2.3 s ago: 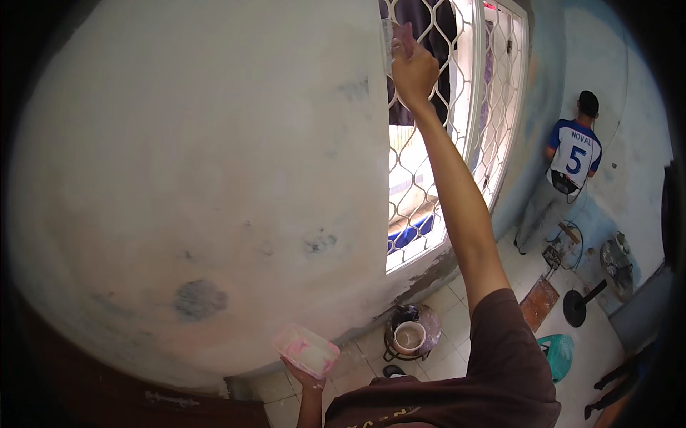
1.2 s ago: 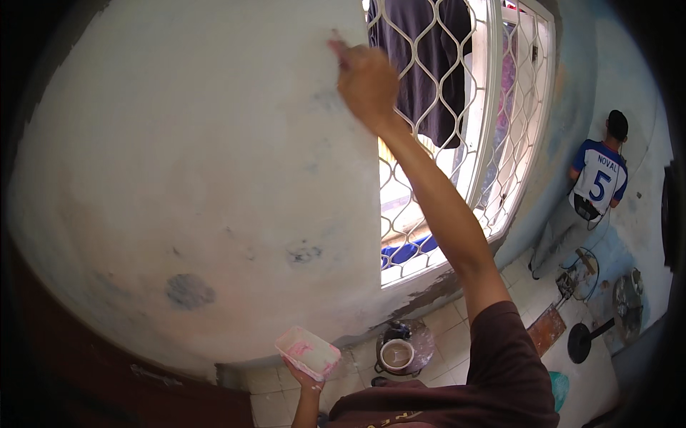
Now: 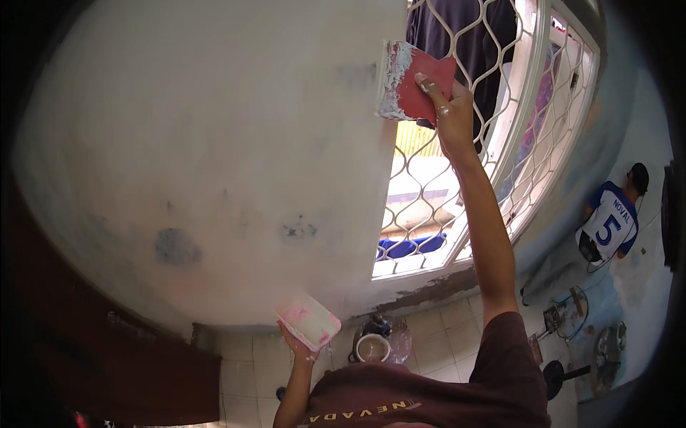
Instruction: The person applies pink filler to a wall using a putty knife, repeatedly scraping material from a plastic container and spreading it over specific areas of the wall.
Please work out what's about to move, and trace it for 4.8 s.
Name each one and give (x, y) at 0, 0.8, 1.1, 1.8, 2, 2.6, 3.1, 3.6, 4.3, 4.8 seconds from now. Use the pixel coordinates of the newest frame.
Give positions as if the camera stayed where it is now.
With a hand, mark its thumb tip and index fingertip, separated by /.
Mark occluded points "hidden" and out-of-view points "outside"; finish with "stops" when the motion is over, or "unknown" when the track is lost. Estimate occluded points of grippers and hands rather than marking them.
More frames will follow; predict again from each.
red putty knife: (413, 83) (378, 180) (317, 220) (373, 221) (412, 208) (403, 191) (402, 190) (403, 192) (395, 230) (407, 206)
pink plastic filler container: (309, 322) (292, 328) (290, 324) (291, 324) (291, 327) (292, 328) (294, 328) (295, 327) (289, 330) (275, 332)
left hand: (277, 321)/(294, 305) (266, 328)/(283, 315) (264, 322)/(282, 310) (267, 323)/(285, 310) stops
right hand: (420, 76)/(416, 81) (368, 188)/(378, 175) (318, 224)/(320, 207) (372, 222)/(370, 216) (417, 208)/(415, 210) (408, 190)/(407, 185) (405, 189)/(404, 184) (405, 193)/(405, 187) (400, 229)/(397, 231) (411, 208)/(412, 209)

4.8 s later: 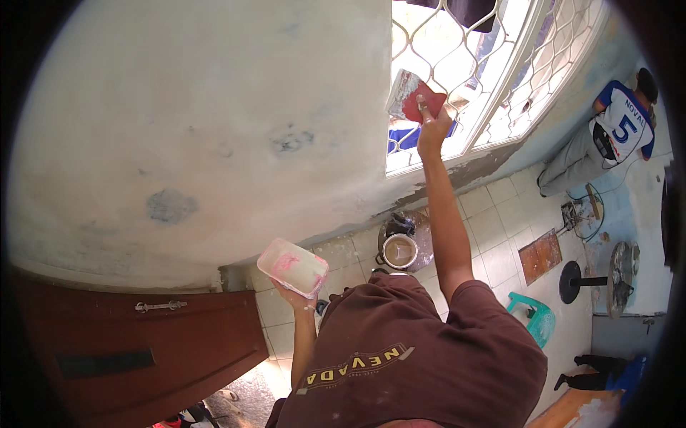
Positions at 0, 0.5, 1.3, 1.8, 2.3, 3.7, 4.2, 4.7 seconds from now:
red putty knife: (413, 97) (413, 92) (390, 113) (338, 121) (369, 122) (385, 146) (377, 155) (295, 154)
pink plastic filler container: (293, 267) (302, 265) (305, 270) (295, 276) (272, 261) (270, 257) (259, 261) (261, 254)
left hand: (270, 277)/(284, 256) (280, 273)/(292, 252) (282, 281)/(293, 261) (274, 287)/(285, 266) (248, 267)/(262, 247) (246, 260)/(261, 243) (237, 266)/(253, 246) (237, 257)/(254, 238)
right hand: (419, 99)/(420, 100) (419, 91)/(417, 87) (389, 120)/(390, 106) (330, 133)/(345, 102) (370, 138)/(372, 125) (380, 145)/(382, 141) (375, 155)/(374, 151) (293, 164)/(291, 149)

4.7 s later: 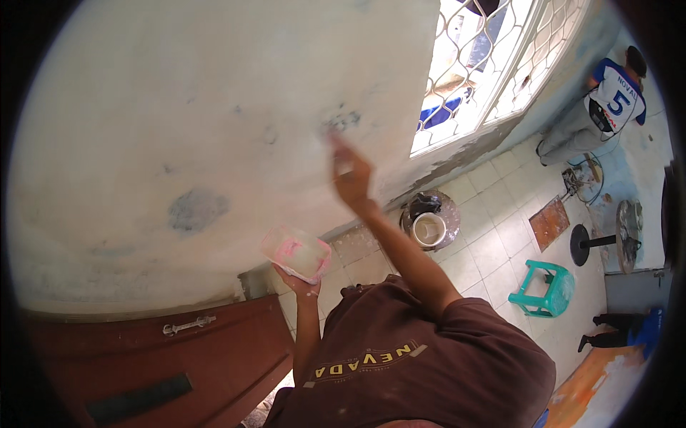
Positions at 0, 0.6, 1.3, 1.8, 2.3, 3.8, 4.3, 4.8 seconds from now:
red putty knife: (336, 142) (311, 154) (354, 158) (275, 173) (286, 122) (334, 241) (318, 240) (285, 221)
pink plastic filler container: (297, 254) (299, 251) (296, 260) (305, 257) (310, 254) (325, 267) (326, 269) (326, 272)
left hand: (272, 261)/(286, 239) (272, 258)/(287, 236) (274, 264)/(286, 244) (278, 262)/(292, 240) (281, 260)/(295, 238) (288, 274)/(305, 253) (293, 276)/(307, 258) (292, 280)/(308, 264)
right hand: (334, 152)/(332, 137) (323, 164)/(312, 149) (352, 162)/(351, 144) (295, 178)/(279, 160) (301, 143)/(288, 120) (327, 221)/(326, 219) (311, 220)/(315, 222) (280, 205)/(283, 206)

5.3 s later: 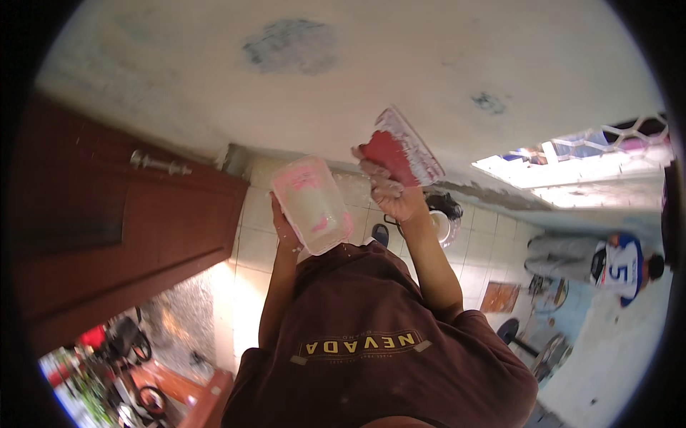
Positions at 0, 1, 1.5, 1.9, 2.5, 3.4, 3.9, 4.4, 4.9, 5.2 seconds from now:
red putty knife: (400, 150) (348, 178) (336, 184) (340, 174) (341, 159) (329, 182) (324, 186) (319, 172) (320, 161) (330, 149)
pink plastic filler container: (312, 205) (309, 191) (312, 197) (314, 206) (313, 211) (301, 197) (298, 198) (302, 205) (306, 208) (308, 210)
left hand: (272, 194)/(303, 177) (276, 172)/(301, 166) (284, 180)/(304, 177) (293, 189)/(308, 186) (296, 195)/(305, 187) (274, 184)/(289, 177) (275, 184)/(288, 177) (286, 192)/(291, 182) (291, 196)/(295, 184) (297, 200)/(296, 186)
right hand: (387, 148)/(358, 148) (364, 156)/(371, 147) (352, 161)/(360, 150) (357, 153)/(367, 143) (358, 138)/(366, 127) (343, 162)/(350, 149) (337, 170)/(341, 152) (332, 157)/(336, 139) (333, 145)/(340, 128) (347, 135)/(357, 119)

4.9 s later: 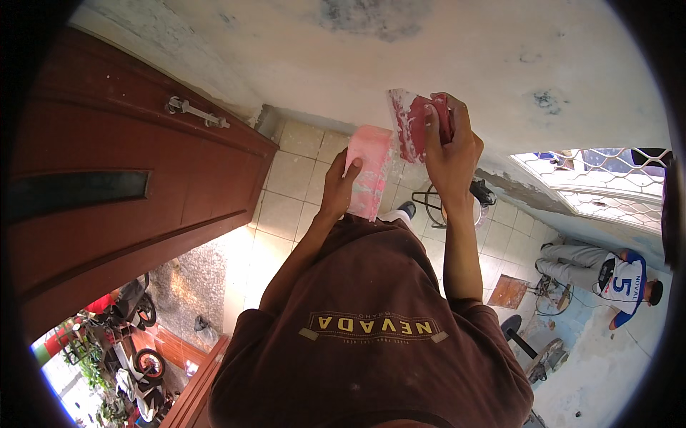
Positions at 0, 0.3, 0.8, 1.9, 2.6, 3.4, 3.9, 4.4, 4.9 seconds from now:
red putty knife: (416, 125) (426, 116) (437, 145) (536, 198) (529, 201) (532, 187) (539, 187) (575, 214) (578, 238)
pink plastic filler container: (369, 173) (372, 175) (355, 175) (423, 168) (485, 186) (487, 216) (496, 243) (503, 264) (523, 271)
left hand: (358, 159)/(357, 148) (364, 164)/(360, 150) (316, 151)/(350, 139) (401, 145)/(422, 143) (479, 150)/(490, 158) (474, 194)/(484, 189) (478, 234)/(483, 220) (483, 270)/(496, 238) (509, 277)/(524, 242)
right hand: (432, 112)/(440, 98) (446, 105)/(455, 93) (461, 137)/(461, 121) (533, 184)/(523, 166) (544, 194)/(541, 183) (548, 182)/(545, 176) (553, 178)/(548, 168) (586, 227)/(579, 208) (582, 252)/(578, 252)

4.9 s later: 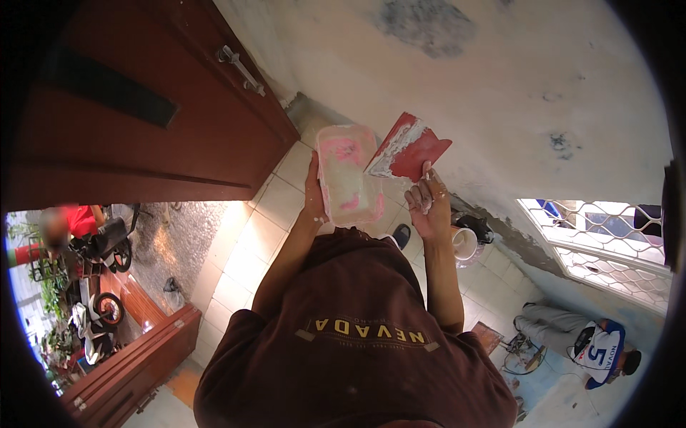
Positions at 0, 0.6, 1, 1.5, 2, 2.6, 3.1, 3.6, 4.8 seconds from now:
red putty knife: (408, 149) (397, 179) (383, 179) (398, 153) (417, 123) (429, 179) (406, 173) (432, 171) (452, 161)
pink plastic filler container: (349, 175) (350, 184) (348, 189) (358, 203) (357, 202) (344, 170) (352, 182) (325, 190) (341, 170)
left hand: (311, 152)/(348, 146) (313, 147)/(349, 150) (318, 152)/(350, 155) (329, 163)/(357, 169) (319, 163)/(352, 166) (305, 139)/(342, 136) (316, 145)/(353, 146) (308, 157)/(328, 156) (307, 140)/(338, 139)
right hand: (430, 174)/(422, 172) (413, 166)/(409, 157) (402, 159)/(401, 159) (415, 137)/(414, 140) (440, 117)/(437, 118) (417, 159)/(400, 160) (431, 150)/(427, 152) (441, 145)/(443, 144) (438, 151)/(418, 143)

